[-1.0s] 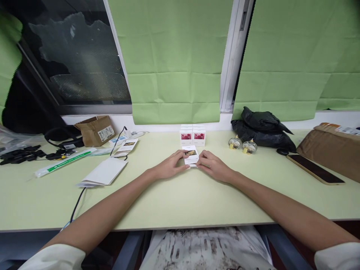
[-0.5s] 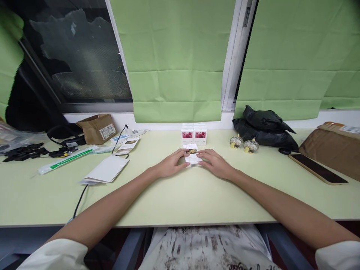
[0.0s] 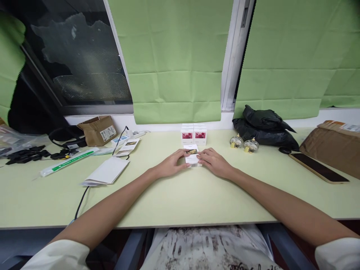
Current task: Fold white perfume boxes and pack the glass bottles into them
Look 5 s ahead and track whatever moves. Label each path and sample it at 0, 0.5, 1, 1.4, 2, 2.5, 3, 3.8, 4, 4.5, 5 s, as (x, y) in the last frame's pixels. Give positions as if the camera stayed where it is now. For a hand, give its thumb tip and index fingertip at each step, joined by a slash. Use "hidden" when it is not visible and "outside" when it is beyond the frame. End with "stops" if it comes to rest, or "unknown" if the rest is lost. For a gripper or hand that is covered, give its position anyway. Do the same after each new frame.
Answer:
left hand: (190, 165)/(191, 158) (188, 158)/(186, 149) (190, 157)/(184, 140) (188, 156)/(184, 150) (189, 155)/(188, 149) (182, 151)/(185, 155) (185, 147)/(183, 156) (187, 154)/(188, 155) stops
right hand: (200, 161)/(196, 160) (202, 156)/(202, 150) (203, 158)/(200, 143) (204, 157)/(203, 147) (205, 154)/(201, 150) (207, 151)/(203, 156) (207, 144)/(205, 154) (202, 154)/(199, 155) stops

